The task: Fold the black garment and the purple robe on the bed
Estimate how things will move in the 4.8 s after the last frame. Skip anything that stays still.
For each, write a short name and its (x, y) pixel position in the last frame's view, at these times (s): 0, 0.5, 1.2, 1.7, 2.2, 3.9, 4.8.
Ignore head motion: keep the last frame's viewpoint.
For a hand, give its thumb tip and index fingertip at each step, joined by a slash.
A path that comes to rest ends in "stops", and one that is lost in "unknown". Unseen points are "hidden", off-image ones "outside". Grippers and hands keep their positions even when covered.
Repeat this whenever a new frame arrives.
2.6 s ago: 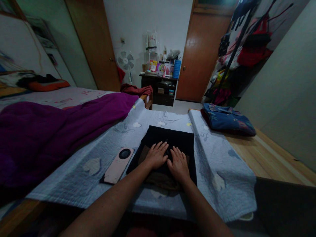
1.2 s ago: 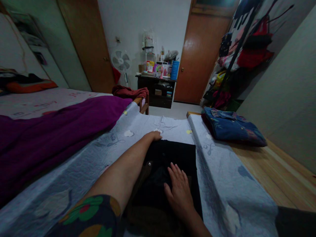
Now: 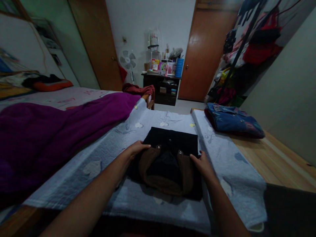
left hand: (152, 147)/(148, 144) (150, 153)/(152, 146) (139, 172)/(138, 167) (149, 185)/(144, 179) (161, 177)/(159, 174) (147, 140)/(150, 141) unknown

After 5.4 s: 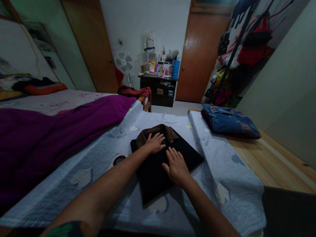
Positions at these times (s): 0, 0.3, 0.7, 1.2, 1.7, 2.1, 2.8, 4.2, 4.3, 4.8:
left hand: (165, 146)/(167, 139) (165, 146)/(166, 138) (161, 139)/(161, 134) (153, 131)/(152, 130) (152, 129)/(151, 131) (149, 131)/(147, 133) (167, 136)/(170, 131) unknown

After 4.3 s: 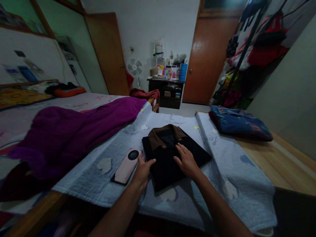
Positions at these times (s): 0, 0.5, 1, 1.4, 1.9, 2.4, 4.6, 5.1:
black folded garment with brown collar: (172, 155) (172, 155) (173, 155) (174, 155) (172, 154) (182, 146) (248, 110) (241, 120)
left hand: (155, 159)/(146, 152) (159, 158)/(154, 152) (159, 153)/(158, 153) (161, 154)/(157, 149) (160, 156)/(153, 148) (171, 144)/(164, 135) (232, 108)/(230, 99) unknown
right hand: (175, 158)/(175, 147) (185, 145)/(184, 141) (189, 140)/(193, 143) (187, 141)/(191, 140) (189, 142)/(187, 136) (201, 135)/(199, 127) (275, 109)/(274, 102) (243, 110)/(246, 110)

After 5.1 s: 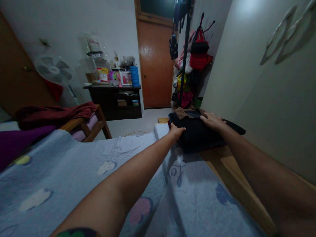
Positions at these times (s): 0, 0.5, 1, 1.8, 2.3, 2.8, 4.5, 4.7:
right hand: (200, 117)/(203, 115) (194, 123)/(198, 122) (200, 120)/(202, 116) (157, 166)/(159, 149) (134, 216)/(136, 201) (206, 155)/(207, 155) unknown

